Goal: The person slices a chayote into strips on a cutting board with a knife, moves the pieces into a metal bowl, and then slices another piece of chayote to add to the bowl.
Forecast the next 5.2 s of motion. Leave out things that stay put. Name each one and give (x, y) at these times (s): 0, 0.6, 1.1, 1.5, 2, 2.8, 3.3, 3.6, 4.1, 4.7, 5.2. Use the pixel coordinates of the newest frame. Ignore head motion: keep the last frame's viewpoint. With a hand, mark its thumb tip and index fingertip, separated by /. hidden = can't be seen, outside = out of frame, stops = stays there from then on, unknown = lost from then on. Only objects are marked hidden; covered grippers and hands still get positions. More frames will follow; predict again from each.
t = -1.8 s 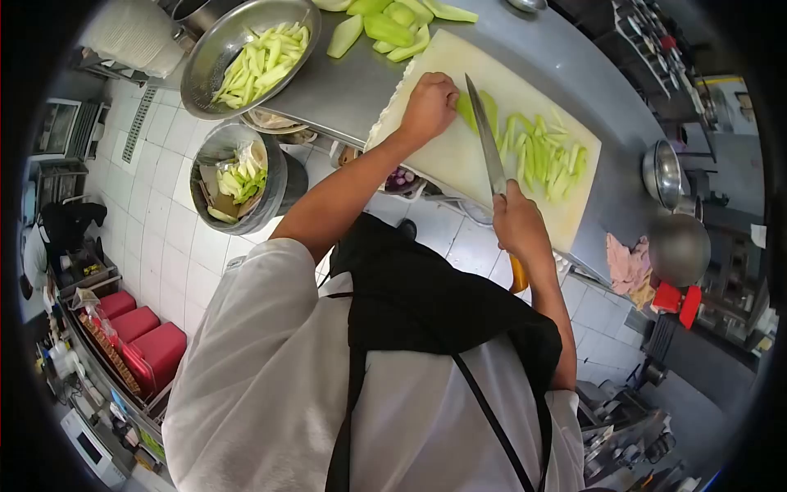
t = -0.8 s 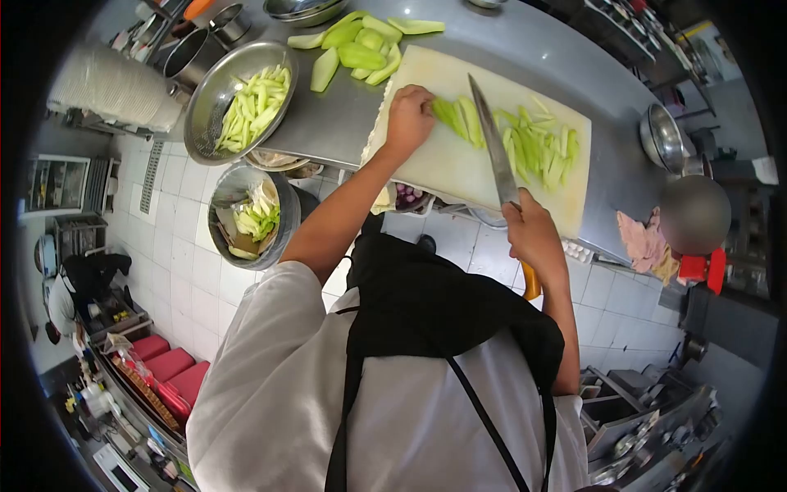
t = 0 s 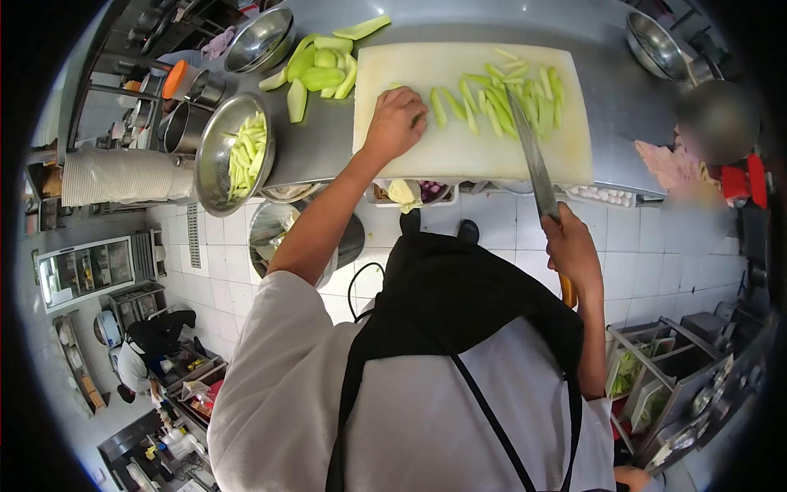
long knife with orange handle: (544, 192) (534, 190) (495, 187) (480, 182) (480, 150) (502, 184) (513, 186) stops
peeled green chayote piece: (401, 96) (397, 102) (395, 97) (395, 97) (390, 98) (416, 107) (421, 112) (396, 109) stops
left hand: (422, 119)/(424, 111) (443, 120)/(444, 111) (423, 118)/(423, 110) (431, 110)/(432, 105) (430, 111)/(431, 106) (418, 114)/(417, 88) (430, 138)/(435, 103) (438, 138)/(443, 118) (437, 119)/(435, 106) (443, 132)/(441, 110) (463, 149)/(464, 140)
right hand: (546, 218)/(550, 226) (538, 219)/(543, 219) (505, 212)/(510, 208) (487, 203)/(494, 195) (483, 167)/(490, 160) (508, 204)/(513, 201) (519, 203)/(523, 202) stops

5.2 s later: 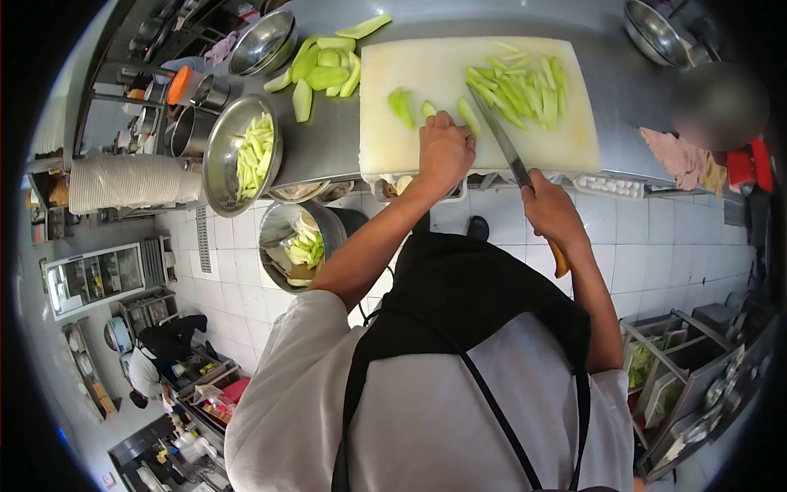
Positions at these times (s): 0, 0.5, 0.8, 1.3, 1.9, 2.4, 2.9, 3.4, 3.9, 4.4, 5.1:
long knife with orange handle: (520, 173) (516, 178) (509, 175) (505, 164) (523, 155) (515, 181) (501, 164) (552, 137) (510, 172) (522, 168) (525, 170)
left hand: (469, 141)/(470, 132) (461, 116)/(462, 112) (460, 115)/(460, 113) (442, 120)/(438, 108) (458, 123)/(456, 114) (452, 117)/(451, 111) (452, 117)/(452, 114) (491, 120)/(488, 106) (406, 112)/(401, 103) (470, 128)/(465, 118) (454, 129)/(443, 114)
right hand: (526, 189)/(529, 187) (526, 198)/(530, 191) (519, 198)/(523, 188) (515, 183)/(520, 178) (528, 170)/(532, 166) (526, 203)/(531, 195) (507, 178)/(512, 172) (556, 153)/(559, 151) (520, 191)/(527, 192) (528, 186)/(531, 181) (532, 185)/(535, 183)

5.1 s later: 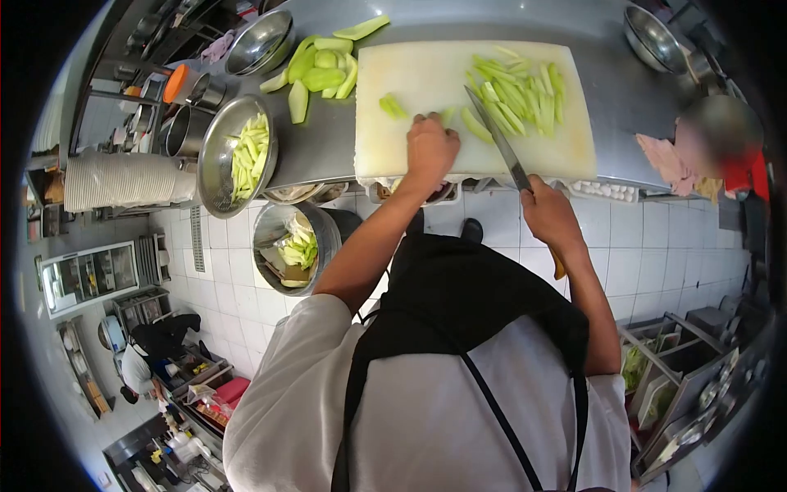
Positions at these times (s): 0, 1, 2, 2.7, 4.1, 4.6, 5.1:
long knife with orange handle: (520, 176) (530, 187) (519, 177) (509, 162) (507, 183) (499, 158) (511, 175)
left hand: (450, 133)/(439, 118) (472, 130)/(473, 126) (467, 129)/(469, 125) (438, 132)/(433, 120) (455, 119)/(455, 115) (424, 116)/(424, 109) (421, 111)/(410, 97)
right hand: (527, 191)/(530, 189) (544, 212)/(549, 211) (529, 199)/(536, 192) (516, 181)/(521, 176) (519, 209)/(525, 206) (509, 178)/(514, 170) (521, 197)/(526, 190)

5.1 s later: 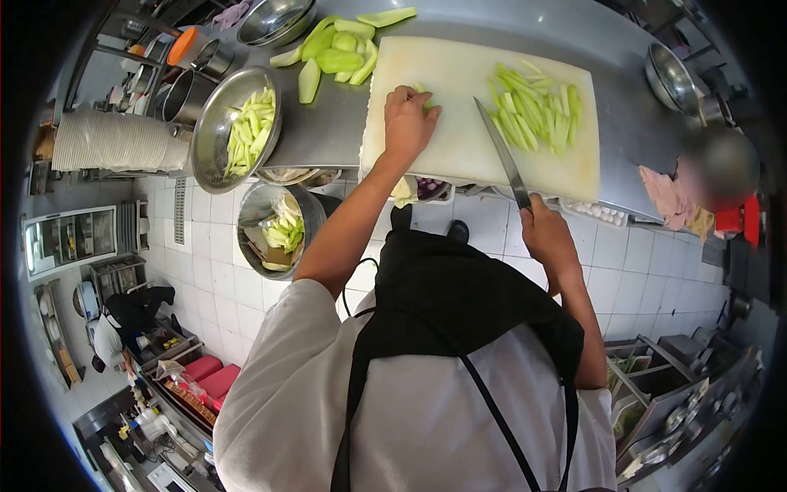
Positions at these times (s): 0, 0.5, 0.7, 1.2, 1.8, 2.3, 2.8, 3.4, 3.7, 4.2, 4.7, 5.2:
long knife with orange handle: (519, 188) (512, 180) (541, 171) (567, 185) (501, 182) (482, 158) (486, 161) (485, 162) (485, 165) (489, 166) (502, 184) (506, 191)
peeled green chayote piece: (422, 98) (430, 97) (480, 80) hidden hidden hidden hidden hidden hidden hidden hidden hidden
peeled green chayote piece: hidden hidden hidden hidden hidden hidden hidden (326, 60) (326, 60) (367, 24) (447, 111) (452, 107)
left hand: (438, 111)/(429, 95) (439, 108)/(425, 86) (486, 94)/(474, 81) (539, 118)/(538, 112) (419, 103)/(417, 89) (229, 162)/(217, 155) (319, 81)/(320, 74) (355, 67)/(368, 54) (369, 62)/(376, 44) (361, 38)/(366, 17) (437, 104)/(455, 96) (450, 115)/(452, 102)
right hand: (526, 211)/(531, 205) (518, 205)/(523, 199) (541, 196)/(547, 187) (563, 217)/(573, 198) (511, 223)/(516, 208) (483, 195)/(495, 180) (479, 192)/(490, 183) (476, 191)/(486, 185) (476, 193)/(486, 186) (483, 192)/(496, 181) (502, 212)/(507, 206) (511, 218)/(518, 207)

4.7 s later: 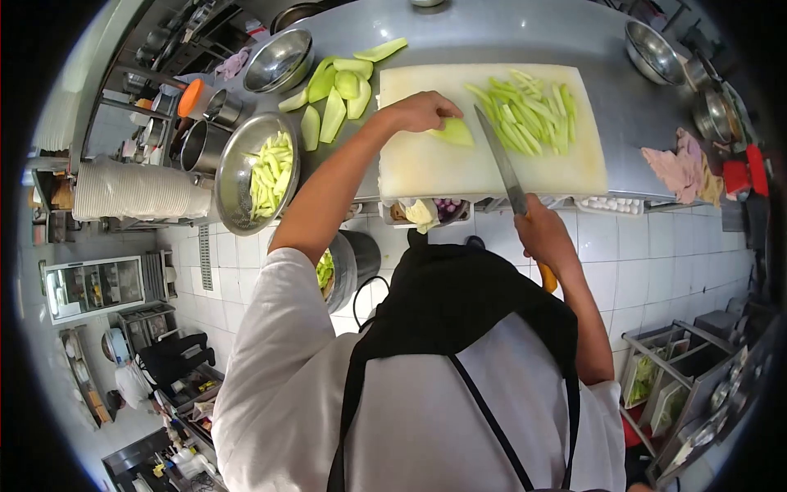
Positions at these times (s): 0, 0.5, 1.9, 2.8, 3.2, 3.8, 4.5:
long knife with orange handle: (514, 192) (519, 198) (508, 185) (509, 184) (506, 187) (502, 180) (497, 175)
left hand: (442, 127)/(457, 116) (456, 135)/(455, 123) (449, 133)/(446, 122) (445, 129)/(441, 119) (444, 128)/(440, 119) (437, 124)/(436, 118) (429, 122)/(429, 117)
right hand: (518, 218)/(523, 212) (528, 222)/(532, 211) (517, 208)/(522, 203) (521, 208)/(526, 202) (520, 213)/(525, 205) (515, 205)/(520, 199) (508, 197)/(514, 190)

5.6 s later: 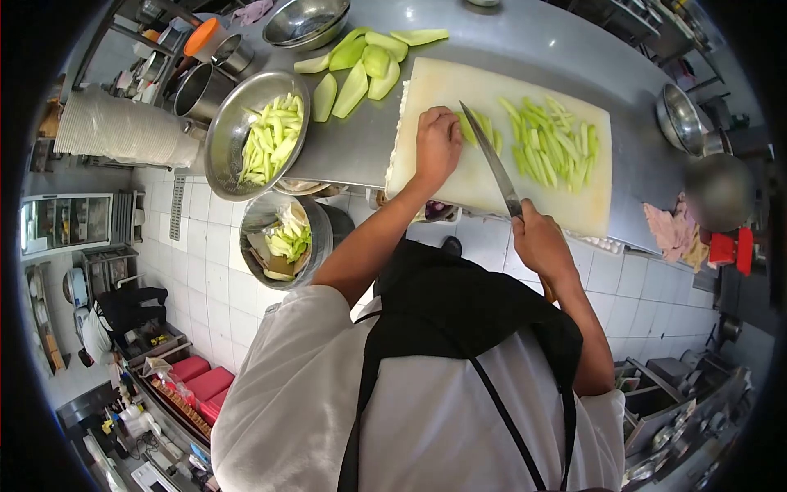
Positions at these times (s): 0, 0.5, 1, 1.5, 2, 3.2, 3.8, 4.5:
long knife with orange handle: (510, 197) (505, 192) (506, 193) (500, 189) (509, 204) (560, 265) (551, 262) (543, 257)
left hand: (456, 126)/(456, 120) (456, 128)/(456, 122) (454, 125)/(454, 119) (452, 128)/(453, 121) (480, 145)/(481, 132) (465, 142)/(473, 134) (484, 176)/(500, 160) (503, 158)/(506, 152)
right hand: (518, 220)/(523, 215) (510, 216)/(514, 214) (514, 214)/(520, 210) (506, 210)/(512, 206) (514, 219)/(520, 219) (560, 298)/(561, 294) (551, 288)/(554, 284) (547, 277)/(549, 277)

